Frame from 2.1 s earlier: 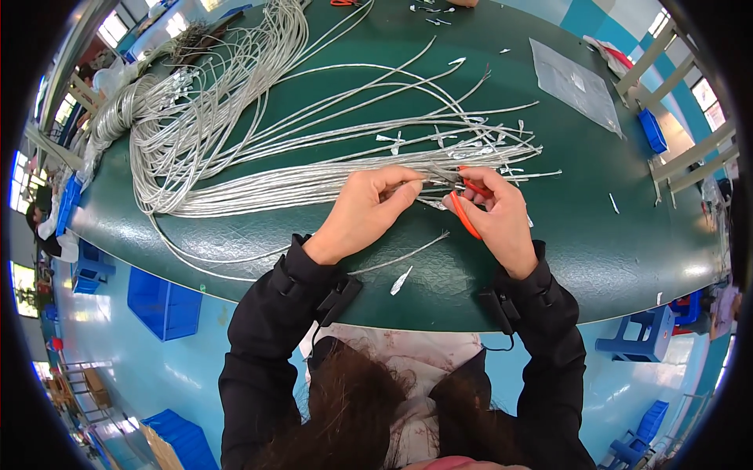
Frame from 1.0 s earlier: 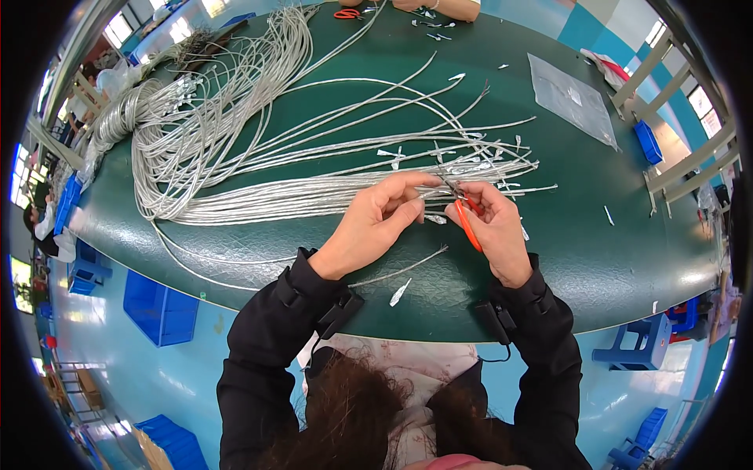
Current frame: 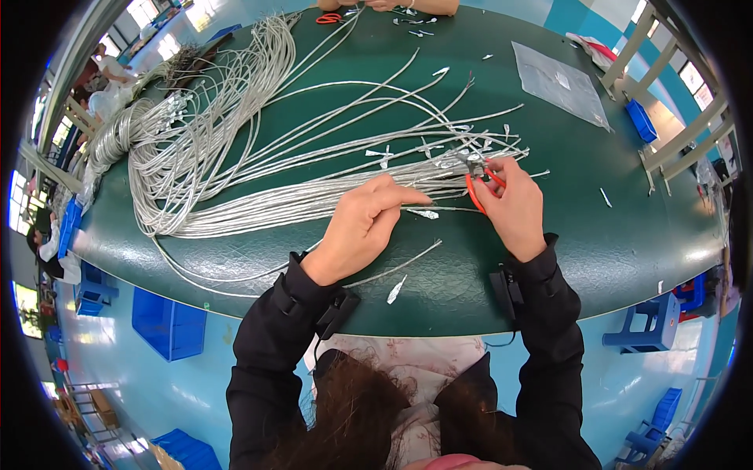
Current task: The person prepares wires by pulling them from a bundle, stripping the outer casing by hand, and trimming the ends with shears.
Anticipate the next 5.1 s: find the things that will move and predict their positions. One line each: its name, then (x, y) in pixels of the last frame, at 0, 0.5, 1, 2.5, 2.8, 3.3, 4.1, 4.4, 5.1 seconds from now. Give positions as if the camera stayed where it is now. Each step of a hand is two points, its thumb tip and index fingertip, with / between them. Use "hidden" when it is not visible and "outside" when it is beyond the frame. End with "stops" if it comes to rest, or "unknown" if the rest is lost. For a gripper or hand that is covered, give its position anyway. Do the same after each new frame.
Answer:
silver braided wire: (406, 208) (426, 216) (433, 206) (410, 198) (400, 213) (383, 210) (416, 203) (405, 217) (425, 202)
left hand: (396, 209)/(424, 204) (412, 234)/(436, 232) (418, 223)/(439, 214) (409, 200)/(420, 198) (401, 194)/(416, 198) (366, 171)/(385, 172) (413, 204)/(402, 232) (357, 178)/(355, 194) (413, 213)/(408, 216)
right hand: (476, 184)/(481, 174) (447, 219)/(440, 204) (443, 200)/(434, 207) (405, 217)/(401, 227) (427, 191)/(416, 212) (403, 201)/(391, 207) (427, 199)/(415, 199) (432, 180)/(423, 189) (434, 204)/(422, 199)

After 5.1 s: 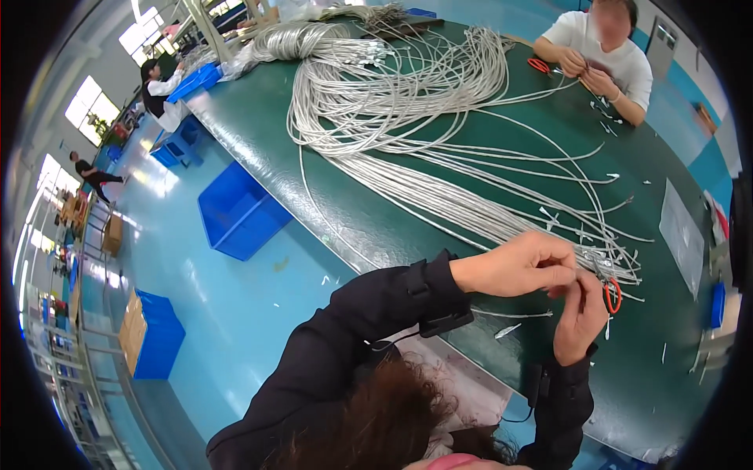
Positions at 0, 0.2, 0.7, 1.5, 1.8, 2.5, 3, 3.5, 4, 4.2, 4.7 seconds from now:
orange-handled shears: (611, 291) (611, 291) (611, 291) (611, 291) (611, 291) (611, 291) (611, 291) (611, 291) (611, 291) (611, 291) (592, 292)
silver braided wire: (575, 276) (577, 278) (572, 267) (563, 276) (561, 266) (562, 270) (563, 271) (567, 275) (561, 273) (560, 270) (559, 255)
left hand: (568, 280)/(562, 280) (576, 279)/(564, 290) (569, 276)/(572, 251) (553, 277)/(556, 279) (558, 266)/(557, 274) (557, 269)/(554, 275) (558, 264)/(556, 274) (558, 277)/(558, 283) (554, 273)/(560, 267) (553, 269)/(557, 266) (553, 257)/(557, 261)
right hand: (575, 281)/(570, 272) (583, 285)/(581, 271) (576, 269)/(567, 268) (565, 280)/(563, 268) (565, 281)/(572, 266) (582, 270)/(573, 264) (579, 276)/(572, 270) (588, 274)/(574, 270) (570, 274)/(565, 267) (577, 272)/(573, 268) (595, 292)/(607, 283)

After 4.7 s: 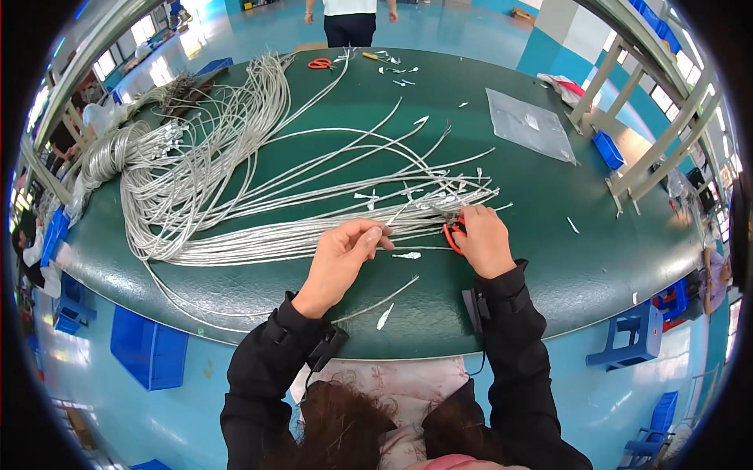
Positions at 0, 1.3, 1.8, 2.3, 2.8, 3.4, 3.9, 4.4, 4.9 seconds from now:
orange-handled shears: (454, 229) (406, 252) (408, 253) (408, 251) (407, 253) (401, 237) stops
silver braided wire: (385, 227) (380, 219) (385, 224) (383, 223) (385, 219) (396, 237) (398, 237) stops
left hand: (379, 232)/(388, 232) (372, 226)/(376, 218) (377, 229)/(383, 225) (376, 229)/(381, 224) (379, 230)/(389, 228) (390, 242)/(392, 235) (390, 244)/(392, 235) (393, 245)/(395, 238) (396, 242)/(403, 251)
right hand: (458, 227)/(464, 213) (400, 257)/(398, 241) (400, 252)/(403, 241) (407, 248)/(399, 240) (406, 248)/(400, 240) (404, 240)/(405, 232) (408, 238)/(404, 236) (410, 238)/(406, 234) (413, 233)/(410, 228)

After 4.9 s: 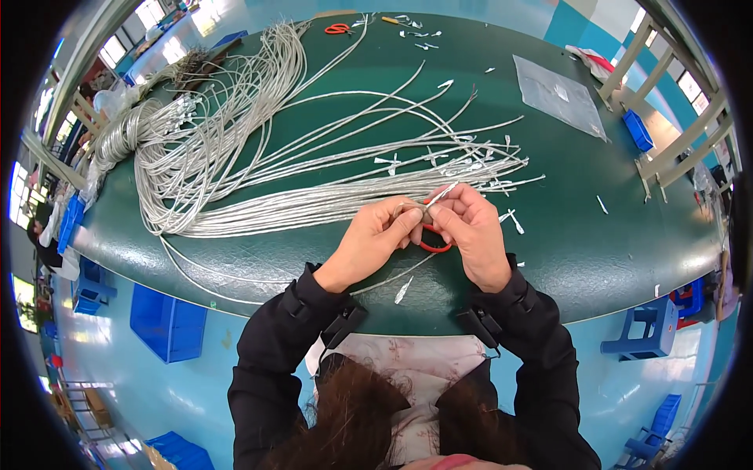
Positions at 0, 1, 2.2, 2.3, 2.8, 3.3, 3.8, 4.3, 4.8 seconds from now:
silver braided wire: (425, 209) (407, 243) (414, 230) stops
left hand: (418, 216)/(425, 226) (408, 229)/(427, 221) (388, 197)/(384, 190) (381, 194)/(376, 183) (410, 220)/(415, 213) (403, 224)/(404, 223) stops
right hand: (436, 207)/(433, 201) (414, 240)/(400, 247) (420, 220)/(412, 226) (424, 219)/(413, 224) (419, 223)/(411, 223) (412, 234)/(404, 238) (412, 233)/(404, 242) stops

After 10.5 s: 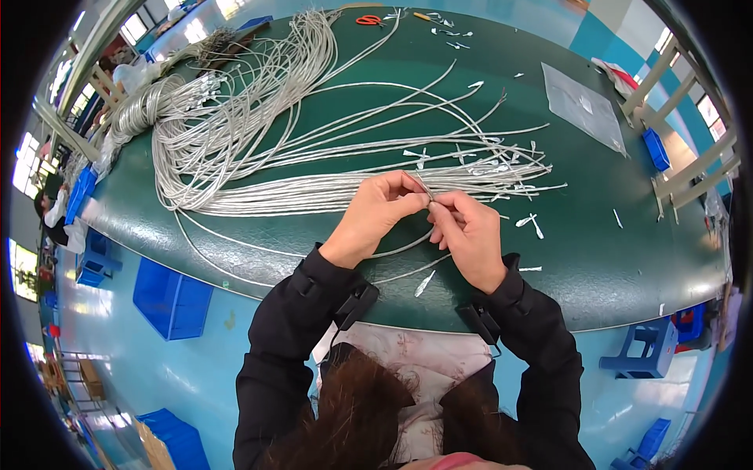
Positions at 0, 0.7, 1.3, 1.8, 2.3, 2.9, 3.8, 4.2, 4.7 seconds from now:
silver braided wire: (431, 203) (431, 210) (431, 214) (430, 212) (433, 210) (434, 206) (435, 217) (420, 221) (417, 217)
left hand: (424, 200)/(425, 195) (423, 209)/(421, 206) (419, 215)/(424, 211) (423, 212)/(427, 204) (426, 211)/(431, 204) (427, 197)/(430, 191) (398, 226)/(396, 219) (388, 240)/(385, 236) (371, 242)/(377, 230)

